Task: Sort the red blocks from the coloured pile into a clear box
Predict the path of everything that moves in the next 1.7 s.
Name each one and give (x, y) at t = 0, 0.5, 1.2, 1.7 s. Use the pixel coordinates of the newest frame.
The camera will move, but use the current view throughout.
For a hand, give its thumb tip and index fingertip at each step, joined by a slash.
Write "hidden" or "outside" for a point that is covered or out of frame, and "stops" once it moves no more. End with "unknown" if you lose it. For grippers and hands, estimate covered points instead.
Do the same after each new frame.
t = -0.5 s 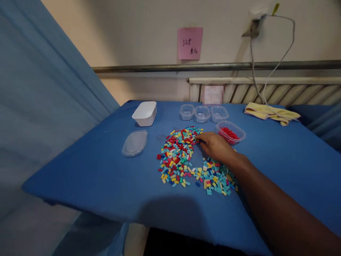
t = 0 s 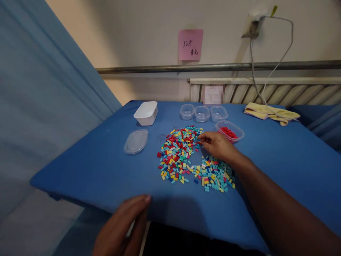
pile of coloured blocks: (179, 152) (182, 148) (188, 145) (179, 149)
right hand: (203, 143)/(197, 140) (201, 144)/(193, 144) (223, 130)/(217, 128) (191, 169)/(189, 172)

